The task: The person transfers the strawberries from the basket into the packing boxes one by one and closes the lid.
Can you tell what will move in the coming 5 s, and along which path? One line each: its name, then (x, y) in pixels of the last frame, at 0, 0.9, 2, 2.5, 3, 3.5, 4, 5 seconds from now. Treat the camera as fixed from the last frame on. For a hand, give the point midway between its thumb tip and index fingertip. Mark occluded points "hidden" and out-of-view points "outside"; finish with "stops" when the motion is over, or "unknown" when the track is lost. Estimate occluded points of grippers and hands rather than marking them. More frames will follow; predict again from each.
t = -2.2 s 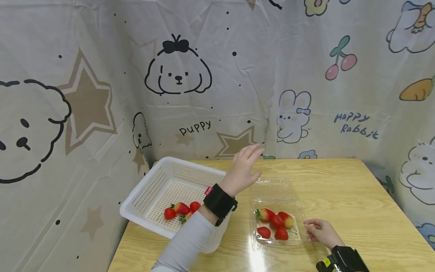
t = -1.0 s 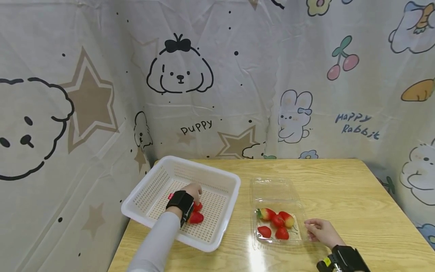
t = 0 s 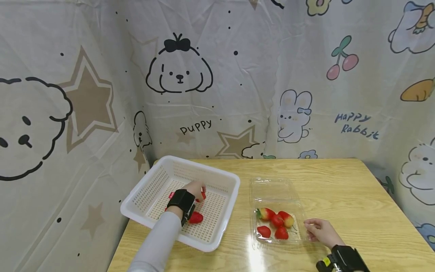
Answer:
small red strawberry: (202, 196) (259, 168) (275, 208) (275, 213) stops
left hand: (200, 195) (256, 167) (269, 205) (271, 210) (269, 215) (269, 206) (249, 169) (183, 199)

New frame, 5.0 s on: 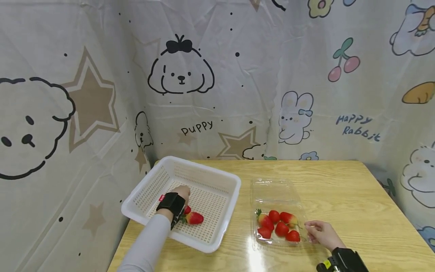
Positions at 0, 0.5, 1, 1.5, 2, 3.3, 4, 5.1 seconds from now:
red and yellow strawberry: (186, 209) (185, 210) (185, 208) (196, 183) (231, 165) (282, 233) stops
left hand: (184, 200) (178, 201) (178, 200) (191, 182) (225, 165) (270, 229) (267, 230) (234, 167)

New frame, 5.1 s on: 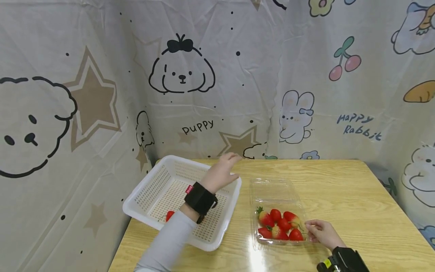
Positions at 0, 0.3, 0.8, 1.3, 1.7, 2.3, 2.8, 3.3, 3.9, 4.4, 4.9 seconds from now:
red and yellow strawberry: (197, 217) (197, 217) (198, 217) (200, 216) (200, 216) (221, 175) (252, 171) (278, 196) (280, 218) stops
left hand: (235, 166) (216, 176) (198, 208) (195, 214) (196, 214) (220, 176) (250, 170) (273, 194) (277, 215) (278, 216) (274, 200)

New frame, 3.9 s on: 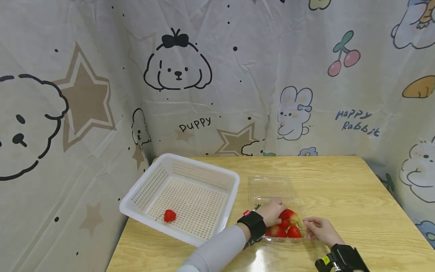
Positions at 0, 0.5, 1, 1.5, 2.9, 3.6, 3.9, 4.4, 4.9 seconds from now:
small red strawberry: (169, 216) (169, 216) (169, 216) (169, 216) (172, 218) (177, 216) (194, 192) (230, 166) (267, 180)
left hand: (276, 213) (277, 213) (272, 198) (238, 168) (173, 209) (176, 204) (189, 191) (227, 165) (262, 178)

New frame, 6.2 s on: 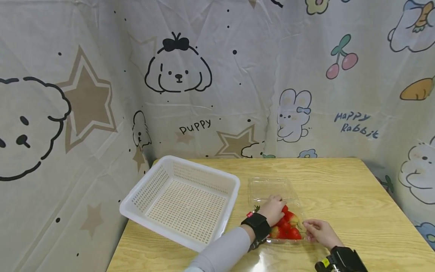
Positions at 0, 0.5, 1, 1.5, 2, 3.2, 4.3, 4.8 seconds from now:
left hand: (278, 206) (277, 209) (264, 185) (246, 206) (247, 216) stops
right hand: (296, 220) (296, 221) (296, 221) (296, 220) (296, 220) (284, 183) (291, 178) (299, 195)

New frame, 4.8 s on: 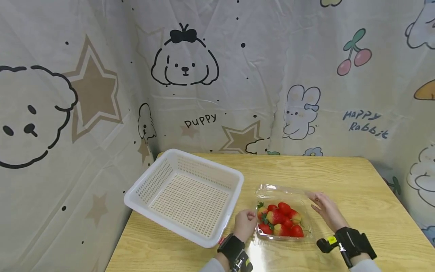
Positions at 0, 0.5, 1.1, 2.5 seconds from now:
right hand: (304, 194) (303, 211) (302, 216) unknown

